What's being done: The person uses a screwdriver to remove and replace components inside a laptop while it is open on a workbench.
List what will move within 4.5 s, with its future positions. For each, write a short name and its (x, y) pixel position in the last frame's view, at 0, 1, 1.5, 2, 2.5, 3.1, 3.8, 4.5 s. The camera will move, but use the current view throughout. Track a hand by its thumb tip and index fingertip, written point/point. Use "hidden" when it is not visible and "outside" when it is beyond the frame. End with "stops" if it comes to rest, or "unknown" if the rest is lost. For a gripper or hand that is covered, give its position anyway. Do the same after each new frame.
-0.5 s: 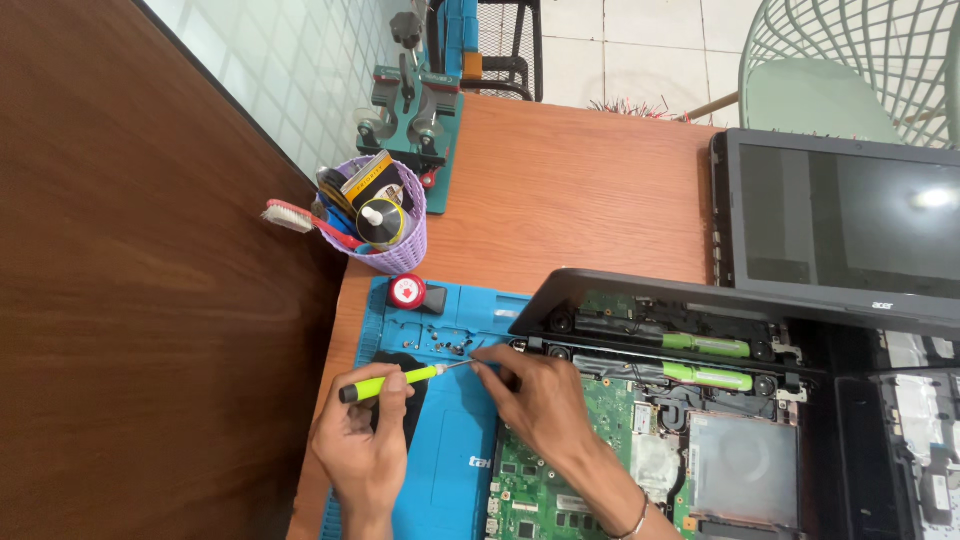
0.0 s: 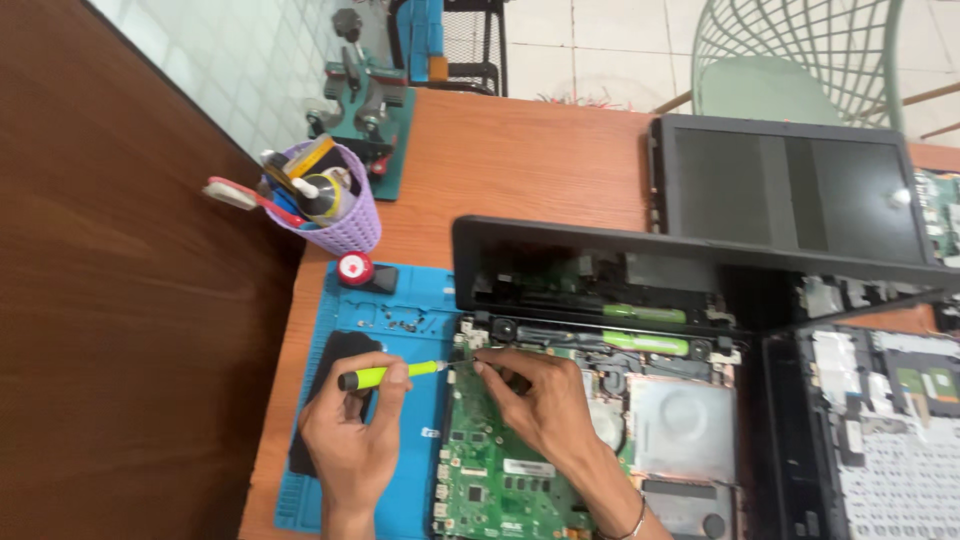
yellow-green screwdriver with black cap: (402, 372) (567, 391) (571, 372) (577, 364) (582, 361) (606, 382) hidden hidden
left hand: (400, 368)/(394, 361) (585, 390)/(567, 383) (594, 374)/(574, 366) (603, 367)/(581, 360) (605, 366)/(588, 359) (619, 386)/(608, 376) (585, 399)/(612, 368) (568, 394)/(583, 368)
right hand: (482, 370)/(480, 354) (603, 411)/(600, 386) (596, 423)/(602, 408) (606, 432)/(592, 401) stops

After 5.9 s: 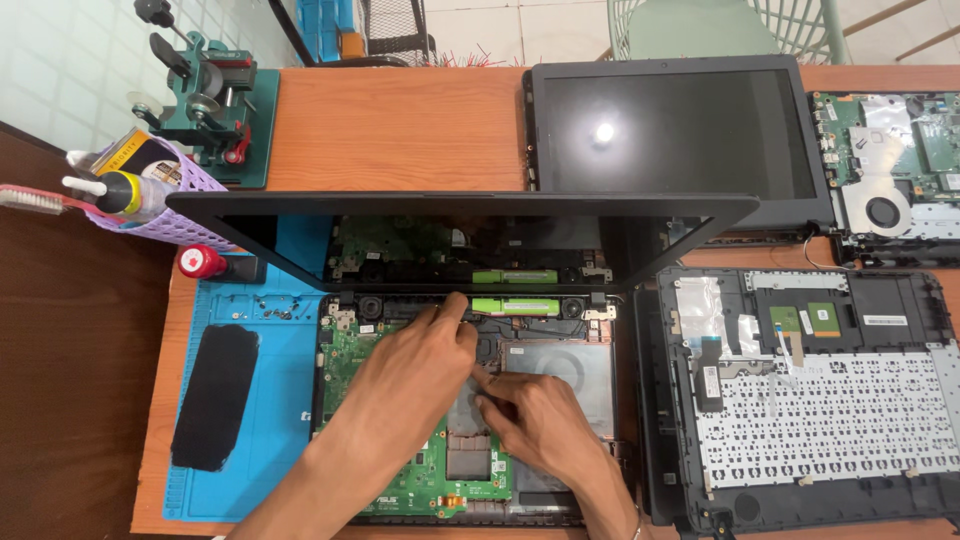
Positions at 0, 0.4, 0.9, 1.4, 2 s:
left hand: (437, 366)/(450, 339) (434, 371)/(452, 337) (424, 365)/(439, 335) (415, 380)/(441, 336) (425, 391)/(434, 363)

